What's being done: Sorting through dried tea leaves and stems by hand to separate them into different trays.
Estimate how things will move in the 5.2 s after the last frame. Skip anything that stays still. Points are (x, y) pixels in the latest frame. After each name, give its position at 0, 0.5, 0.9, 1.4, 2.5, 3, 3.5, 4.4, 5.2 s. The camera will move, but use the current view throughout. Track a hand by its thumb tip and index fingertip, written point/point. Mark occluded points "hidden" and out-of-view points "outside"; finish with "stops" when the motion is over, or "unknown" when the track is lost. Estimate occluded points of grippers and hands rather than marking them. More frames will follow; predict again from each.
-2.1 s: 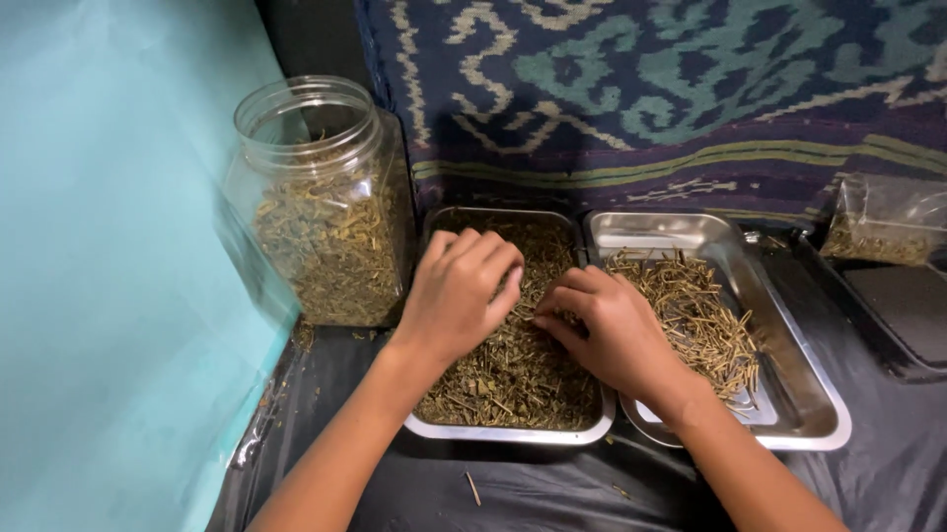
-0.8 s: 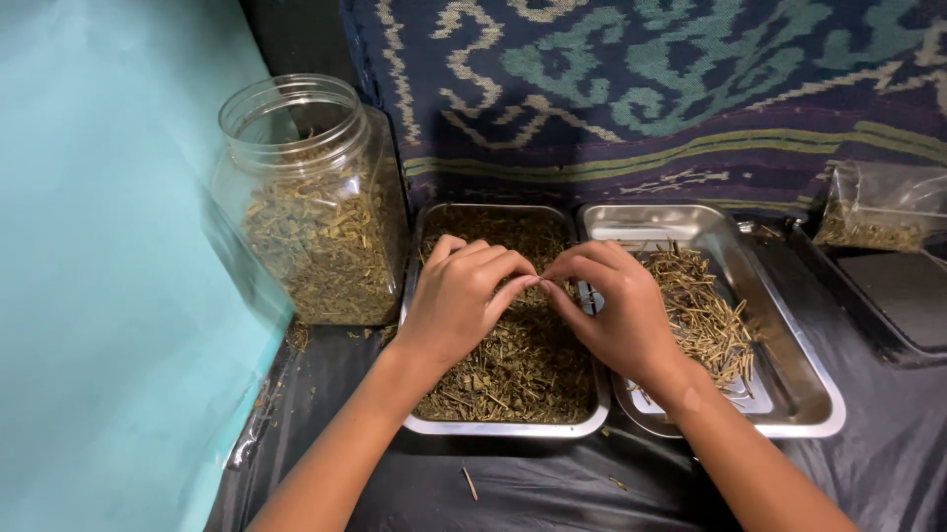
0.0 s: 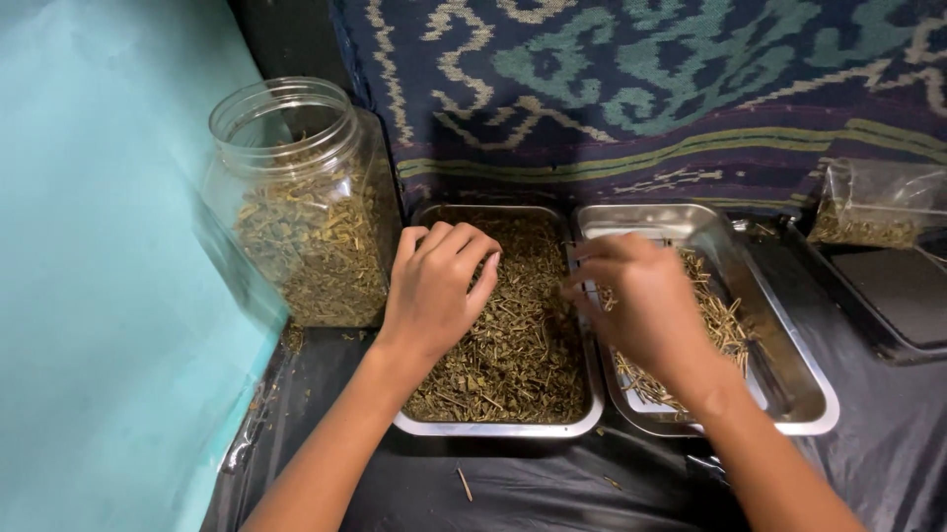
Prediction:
dried tea stem: hidden hidden hidden hidden hidden hidden (508, 311) (528, 277) hidden
left hand: (494, 257)/(494, 255) (493, 255)/(493, 257) (501, 304)/(499, 294) (517, 292)/(515, 288) (486, 249)/(486, 255) (485, 251)/(485, 258) (504, 267)/(503, 270) (519, 273)/(521, 271) (495, 254)/(492, 257)
right hand: (575, 291)/(571, 288) (540, 292)/(542, 284) (618, 256)/(624, 250) (531, 299)/(526, 289) (508, 388)/(489, 333) (494, 353)/(494, 322) (515, 322)/(513, 312) (533, 287)/(533, 279) (566, 351)/(557, 327)

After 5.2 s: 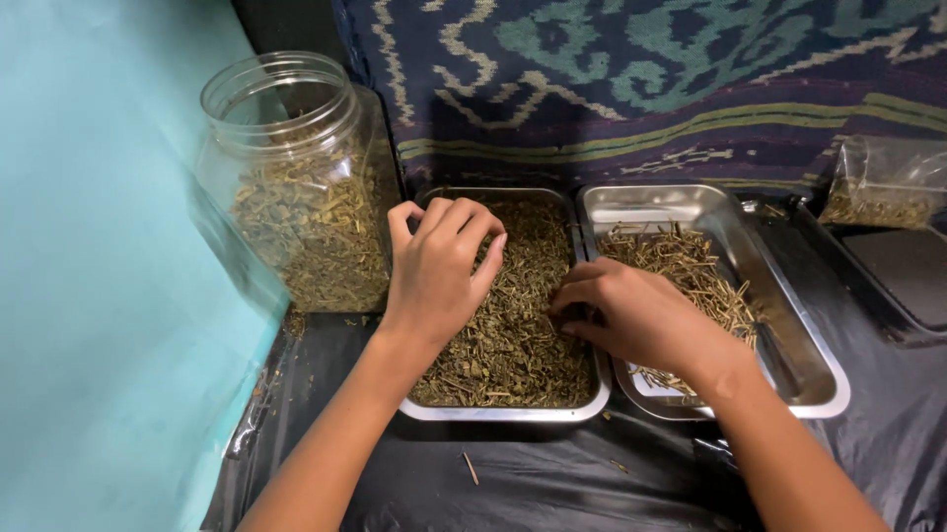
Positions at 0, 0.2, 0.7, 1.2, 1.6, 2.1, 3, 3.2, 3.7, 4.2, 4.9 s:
dried tea stem: hidden hidden (548, 286) (543, 276) (603, 234) hidden hidden hidden hidden hidden hidden
left hand: (500, 237)/(497, 239) (495, 232)/(492, 237) (520, 255)/(521, 252) (532, 275)/(537, 262) (506, 242)/(511, 237) (494, 235)/(499, 232) (495, 238)/(497, 240) (497, 242)/(502, 240) (533, 282)/(544, 269) (534, 282)/(538, 262) (539, 279)/(529, 270)
right hand: (572, 335)/(564, 311) (566, 334)/(561, 317) (555, 294)/(557, 285) (554, 281)/(544, 274) (615, 237)/(608, 234) (666, 232)/(670, 229) (563, 312)/(564, 290) (562, 304)/(565, 289) (546, 288)/(545, 277) (546, 282)/(543, 279) (547, 278)/(544, 279)

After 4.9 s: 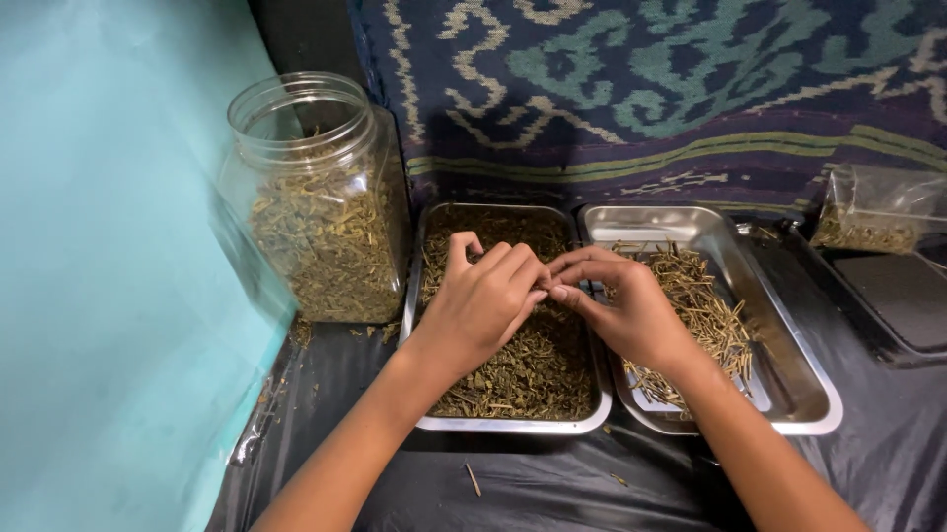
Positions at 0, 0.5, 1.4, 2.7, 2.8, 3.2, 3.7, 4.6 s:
left hand: (543, 291)/(533, 283) (542, 280)/(539, 272) (512, 254)/(514, 252) (469, 220)/(478, 209) (467, 220)/(476, 209) (470, 223)/(479, 210) (470, 221)/(479, 209) (487, 228)/(493, 216)
right hand: (551, 291)/(547, 292) (548, 289)/(549, 280) (582, 303)/(583, 293) (474, 317)/(479, 233) (467, 345)/(468, 251) (473, 327)/(466, 265) (492, 302)/(488, 264) (552, 287)/(537, 271)

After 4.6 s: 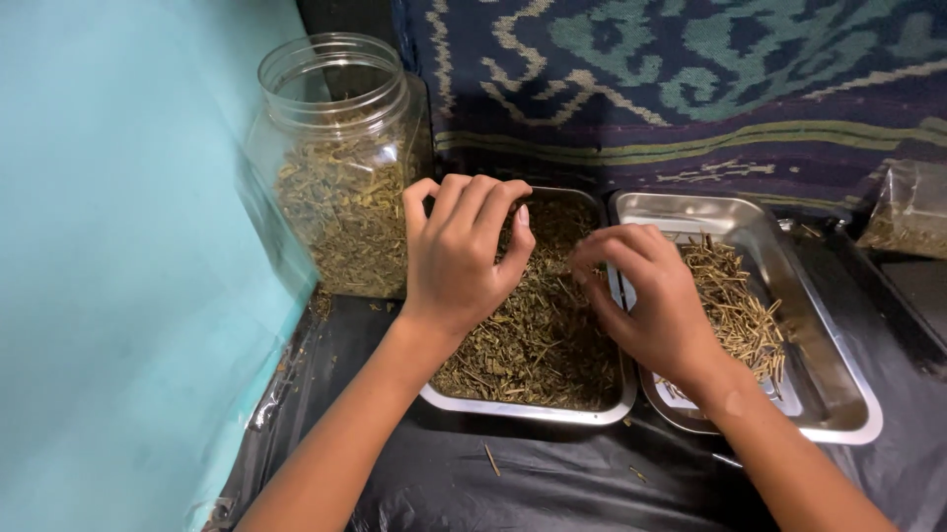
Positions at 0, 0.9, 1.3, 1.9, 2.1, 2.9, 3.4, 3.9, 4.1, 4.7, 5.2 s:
left hand: (521, 208)/(527, 196) (571, 267)/(564, 260) (561, 254)/(565, 250) (526, 239)/(520, 240) (525, 237)/(519, 238) (559, 276)/(552, 276) (552, 261)/(548, 257) (537, 248)/(535, 248) (538, 248)/(536, 250) (538, 248)/(534, 248) (563, 278)/(557, 273)
right hand: (582, 275)/(568, 258) (576, 277)/(569, 261) (578, 263)/(573, 245) (644, 269)/(646, 261) (584, 315)/(592, 300) (579, 290)/(576, 280) (611, 266)/(612, 257) (589, 310)/(597, 293) (568, 336)/(571, 312) (558, 326)/(551, 307) (570, 300)/(570, 291)

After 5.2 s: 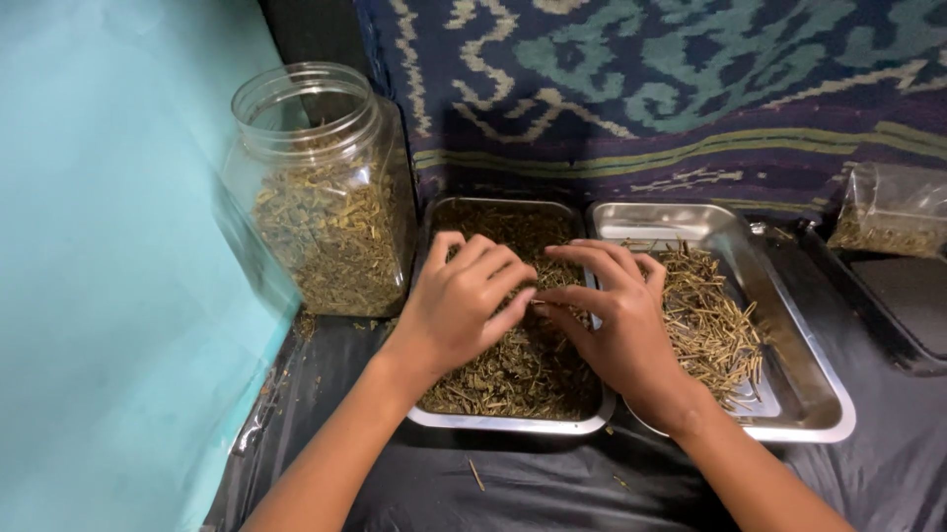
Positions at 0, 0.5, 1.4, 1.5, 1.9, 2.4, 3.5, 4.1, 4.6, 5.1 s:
dried tea stem: (536, 301) (540, 300) (651, 237) hidden hidden hidden hidden hidden hidden hidden
dried tea leaf: hidden hidden hidden hidden hidden hidden hidden hidden (548, 291) (537, 267)
left hand: (535, 289)/(530, 284) (537, 298)/(530, 294) (502, 259)/(510, 250) (502, 257)/(505, 254) (501, 257)/(503, 254) (511, 265)/(513, 265) (515, 265)/(514, 265) (538, 290)/(537, 281) (542, 290)/(540, 289) (526, 268)/(528, 267)
right hand: (544, 310)/(544, 302) (543, 306)/(543, 299) (657, 238)/(656, 238) (666, 240)/(663, 231) (649, 248)/(653, 230) (561, 327)/(559, 313) (553, 314)/(547, 295) (557, 295)/(557, 290) (558, 295)/(551, 289) (561, 305)/(560, 299)

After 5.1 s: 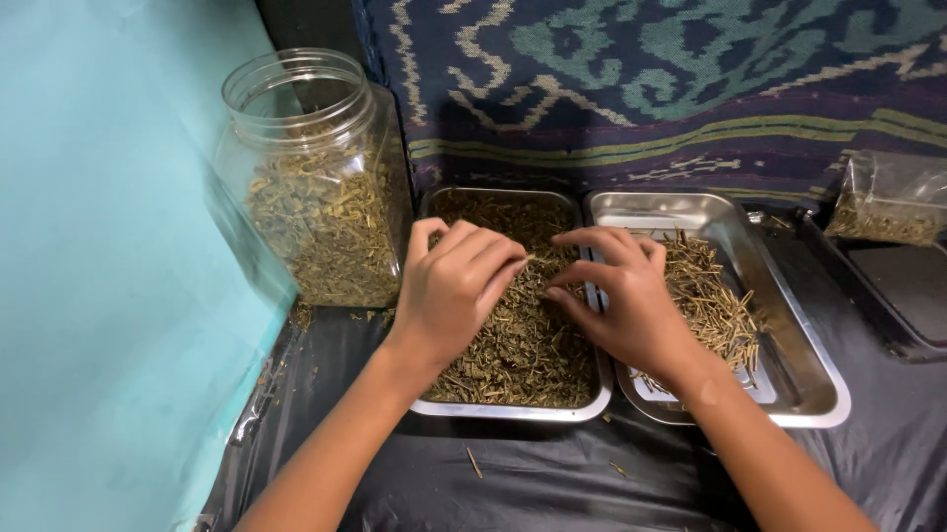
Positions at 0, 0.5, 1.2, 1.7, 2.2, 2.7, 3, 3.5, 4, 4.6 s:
dried tea leaf: (533, 257) (309, 28) hidden hidden hidden hidden hidden hidden hidden hidden
dried tea leaf: hidden hidden hidden hidden hidden hidden hidden (542, 281) (544, 278) (532, 256)
left hand: (521, 258)/(523, 257) (299, 34)/(297, 42) (485, 229)/(488, 228) (453, 222)/(474, 200) (430, 247)/(465, 203) (434, 242)/(459, 208) (440, 242)/(464, 208) (542, 296)/(539, 267) (545, 292)/(541, 289) (528, 260)/(522, 250)
right hand: (557, 295)/(556, 289) (549, 297)/(547, 295) (543, 311)/(541, 288) (529, 342)/(518, 301) (461, 320)/(465, 295) (445, 315)/(456, 303) (457, 296)/(453, 286) (541, 285)/(534, 272) (545, 285)/(539, 273) (540, 291)/(533, 266)

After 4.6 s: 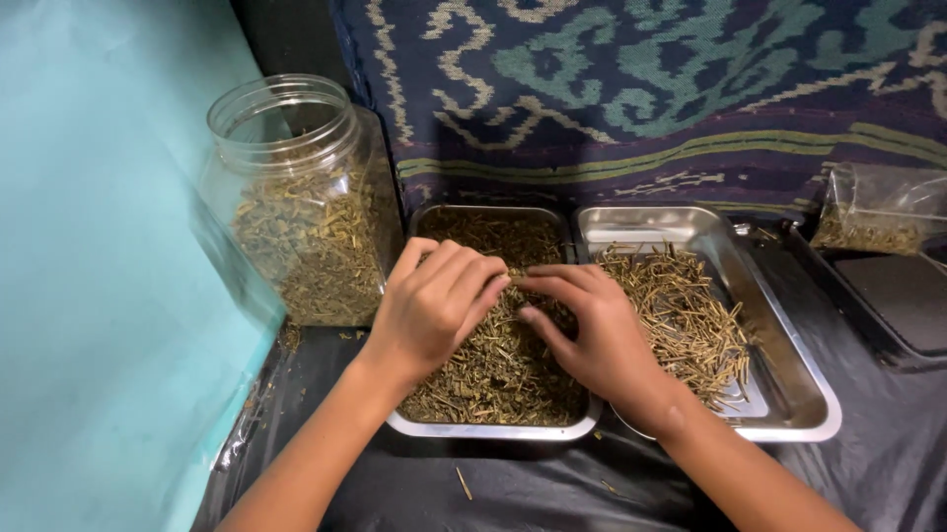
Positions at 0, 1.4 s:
left hand: (511, 279)/(505, 269) (310, 103)/(289, 148)
right hand: (525, 310)/(518, 284) (508, 326)/(503, 298)

